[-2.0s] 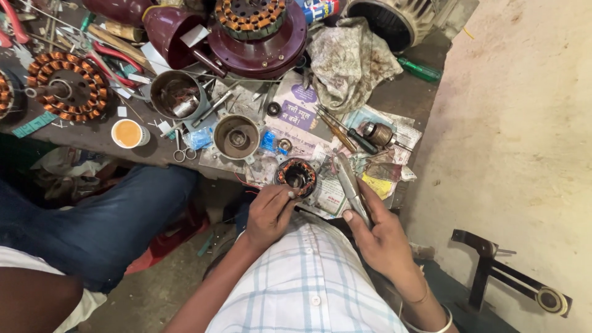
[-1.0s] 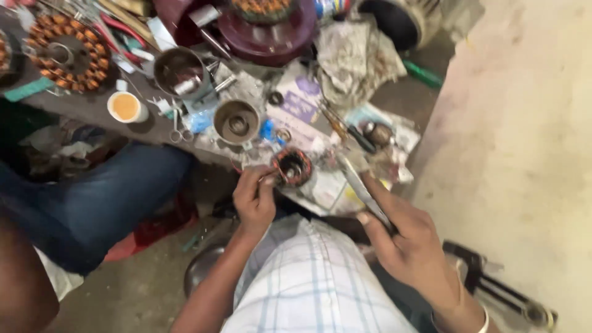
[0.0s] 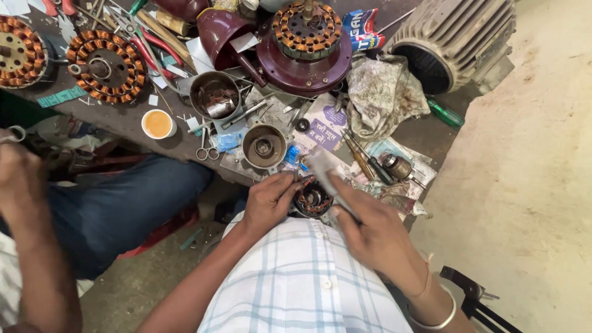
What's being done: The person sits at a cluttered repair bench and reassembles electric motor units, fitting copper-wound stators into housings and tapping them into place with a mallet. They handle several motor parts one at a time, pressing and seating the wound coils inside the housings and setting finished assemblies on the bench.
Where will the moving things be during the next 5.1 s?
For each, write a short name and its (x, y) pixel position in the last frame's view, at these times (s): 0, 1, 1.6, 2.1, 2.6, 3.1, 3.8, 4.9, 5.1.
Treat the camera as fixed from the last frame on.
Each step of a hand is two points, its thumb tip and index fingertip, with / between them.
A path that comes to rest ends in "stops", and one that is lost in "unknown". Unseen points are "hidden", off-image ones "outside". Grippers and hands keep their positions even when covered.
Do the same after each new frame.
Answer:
copper-wound stator in blue housing: (313, 197) (311, 197) (324, 199) (321, 198) (321, 200) (324, 198) (327, 199) hidden hidden
flat steel striking tool: (331, 185) (349, 186) (387, 202) (387, 196) (369, 173) (486, 204) (392, 197) (435, 215) (401, 207)
thin steel punch rod: (298, 179) hidden (330, 164) (328, 166) (327, 170) (331, 169) (339, 173) (365, 205) (362, 181)
left hand: (297, 187)/(296, 176) (296, 183)/(297, 173) (324, 174)/(324, 166) (317, 176)/(321, 170) (318, 180)/(321, 171) (322, 180)/(324, 171) (328, 183)/(332, 175) (346, 207)/(351, 198) (342, 208)/(349, 200)
right hand: (334, 210)/(336, 171) (342, 200)/(335, 165) (375, 227)/(381, 209) (373, 225)/(383, 204) (359, 210)/(363, 172) (419, 258)/(455, 227) (377, 222)/(386, 195) (389, 249)/(395, 215) (380, 245)/(387, 221)

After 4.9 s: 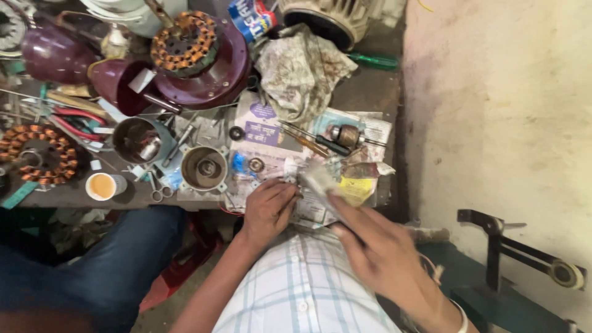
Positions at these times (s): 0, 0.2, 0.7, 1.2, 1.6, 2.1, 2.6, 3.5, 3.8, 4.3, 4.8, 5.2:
copper-wound stator in blue housing: hidden hidden (266, 194) (270, 198) (277, 205) (249, 185) (224, 208) (220, 196) (209, 208) (226, 192) (207, 204) (225, 195)
flat steel striking tool: (327, 190) (301, 190) (327, 168) (319, 170) (327, 173) stops
thin steel punch rod: (297, 192) (284, 171) (249, 115) (224, 119) stops
left hand: (297, 196)/(297, 186) (296, 198)/(296, 188) (258, 146)/(240, 122) (289, 215)/(253, 176) (279, 228)/(270, 192) (154, 187)/(211, 180) (127, 178)/(216, 155) (171, 165)/(222, 141) (146, 204)/(223, 147) (178, 175)/(234, 143) (146, 188)/(223, 149) (178, 182)/(232, 154)
right hand: (333, 229)/(324, 193) (331, 225)/(323, 200) (338, 187)/(342, 163) (327, 182)/(333, 163) (283, 219)/(288, 179) (269, 206)/(270, 151) (249, 246)/(258, 168) (222, 300)/(239, 228) (255, 280)/(244, 239) (242, 260)/(262, 217) (245, 299)/(220, 206) (242, 261)/(262, 217)

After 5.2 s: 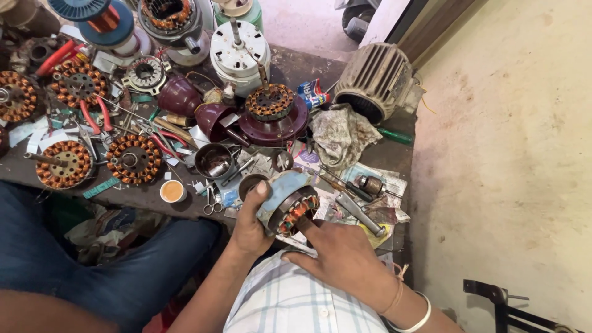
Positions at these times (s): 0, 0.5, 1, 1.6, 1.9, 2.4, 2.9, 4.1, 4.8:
copper-wound stator in blue housing: (290, 203) (283, 200) (276, 206) (265, 214) (249, 221) (238, 238) (229, 240) (229, 226) (229, 225)
left hand: (261, 185)/(296, 178) (232, 205)/(283, 181) (237, 199)/(278, 174) (222, 205)/(271, 184) (203, 210)/(250, 189) (190, 232)/(237, 210) (188, 236)/(226, 208) (196, 224)/(230, 199) (195, 220)/(236, 196)
right hand: (288, 262)/(307, 231) (282, 237)/(280, 236) (284, 267)/(294, 234) (268, 272)/(283, 244) (256, 268)/(263, 236) (251, 284)/(250, 253) (241, 289)/(244, 259) (242, 275)/(245, 247) (242, 273)/(247, 245)

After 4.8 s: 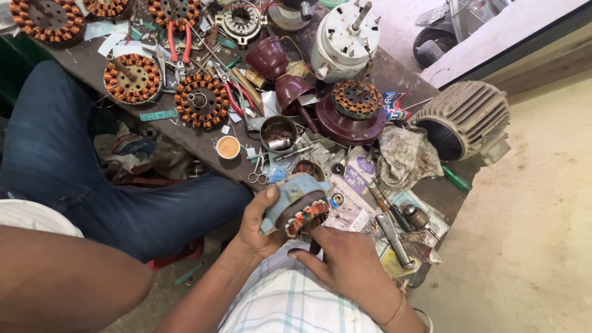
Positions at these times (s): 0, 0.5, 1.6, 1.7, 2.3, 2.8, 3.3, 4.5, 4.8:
copper-wound stator in blue housing: (298, 206) (314, 208) (325, 203) (326, 202) (320, 204) (320, 200) (321, 204) (334, 203) (325, 199)
left hand: (272, 188)/(308, 180) (271, 180)/(328, 174) (298, 191)/(326, 167) (303, 189)/(325, 168) (295, 193)/(333, 172) (287, 180)/(320, 177) (290, 186)/(326, 175) (292, 189)/(342, 180) (286, 184)/(333, 175)
right hand: (296, 258)/(307, 233) (342, 267)/(313, 220) (306, 278)/(310, 226) (304, 269)/(314, 215) (323, 282)/(309, 238) (310, 274)/(309, 230) (306, 271)/(323, 235) (328, 282)/(320, 240) (307, 276)/(321, 229)

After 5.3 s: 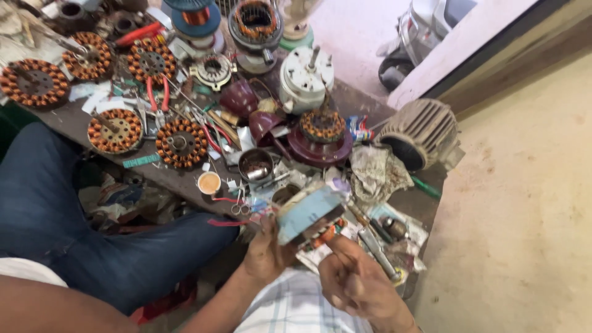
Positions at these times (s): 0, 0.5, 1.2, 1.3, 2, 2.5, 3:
copper-wound stator in blue housing: (312, 217) (304, 227) (306, 219) (305, 221) (316, 223) (325, 223) (311, 228)
left hand: (262, 215)/(302, 199) (268, 216)/(308, 196) (286, 203)/(317, 191) (286, 202)/(316, 191) (289, 202)/(326, 190) (293, 210)/(323, 195) (288, 207)/(319, 205)
right hand: (346, 282)/(309, 235) (296, 291)/(303, 243) (316, 259)/(308, 234) (321, 261)/(310, 239) (345, 260)/(309, 233) (358, 271)/(322, 237) (306, 294)/(316, 250)

